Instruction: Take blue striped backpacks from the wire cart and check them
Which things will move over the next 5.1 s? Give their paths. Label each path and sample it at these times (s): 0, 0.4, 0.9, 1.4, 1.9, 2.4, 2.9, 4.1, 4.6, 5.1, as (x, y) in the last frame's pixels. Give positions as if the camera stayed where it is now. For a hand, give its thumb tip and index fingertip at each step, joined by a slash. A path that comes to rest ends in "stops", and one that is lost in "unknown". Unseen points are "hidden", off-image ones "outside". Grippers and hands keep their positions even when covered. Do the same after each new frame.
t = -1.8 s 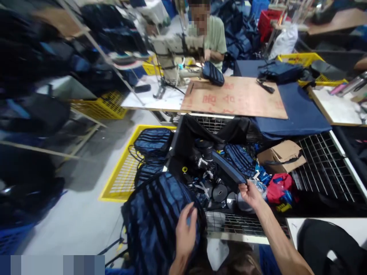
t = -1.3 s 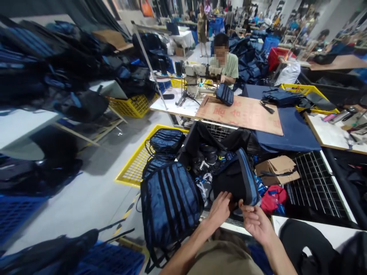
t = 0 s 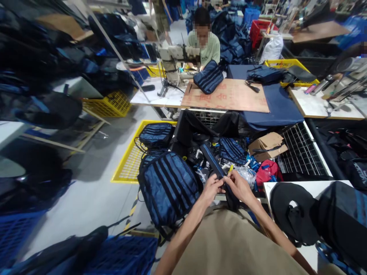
blue striped backpack: (220, 174) (215, 178) (215, 164) (216, 169) (217, 176) (234, 190) (218, 177) (239, 180) (234, 171) (213, 181)
left hand: (226, 176)/(225, 174) (208, 162)/(206, 166) unknown
right hand: (225, 177)/(227, 177) (224, 189)/(225, 192) (224, 176)/(223, 169) unknown

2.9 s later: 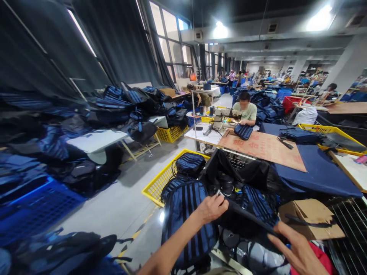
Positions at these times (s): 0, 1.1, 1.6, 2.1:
blue striped backpack: (248, 222) (272, 233) (267, 219) (249, 215)
left hand: (222, 203)/(226, 203) (240, 235)/(226, 231) (213, 204)/(213, 204) (223, 212)/(232, 205)
right hand: (274, 239)/(273, 237) (292, 215)/(283, 198) unknown

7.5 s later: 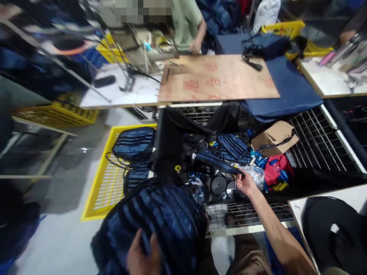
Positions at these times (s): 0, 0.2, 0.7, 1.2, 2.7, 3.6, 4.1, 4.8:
blue striped backpack: (219, 164) (222, 195) (263, 265) outside outside hidden hidden hidden
left hand: (156, 232)/(147, 227) (207, 223)/(213, 215) (240, 239)/(231, 234) (273, 249)/(252, 231) outside/(310, 253) outside outside unknown
right hand: (237, 170)/(241, 173) (249, 192)/(255, 197) (275, 227)/(283, 235) (298, 258)/(296, 238) outside/(284, 245) outside outside outside

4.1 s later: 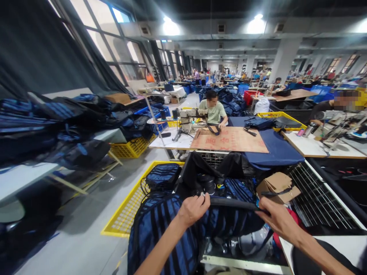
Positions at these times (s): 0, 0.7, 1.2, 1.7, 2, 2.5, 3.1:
blue striped backpack: (231, 216) (237, 233) (273, 232) (237, 219) (223, 230) (210, 235) (196, 229)
left hand: (205, 198)/(210, 195) (235, 227)/(233, 212) (213, 253)/(210, 249) (192, 212)/(197, 209) (211, 229)/(216, 223) (186, 214)/(187, 219) (146, 215)/(149, 218)
right hand: (260, 210)/(263, 215) (252, 222)/(237, 208) (296, 186)/(290, 176) (277, 219)/(272, 210) (240, 219)/(229, 213) (233, 219)/(223, 215) (220, 193)/(219, 188)

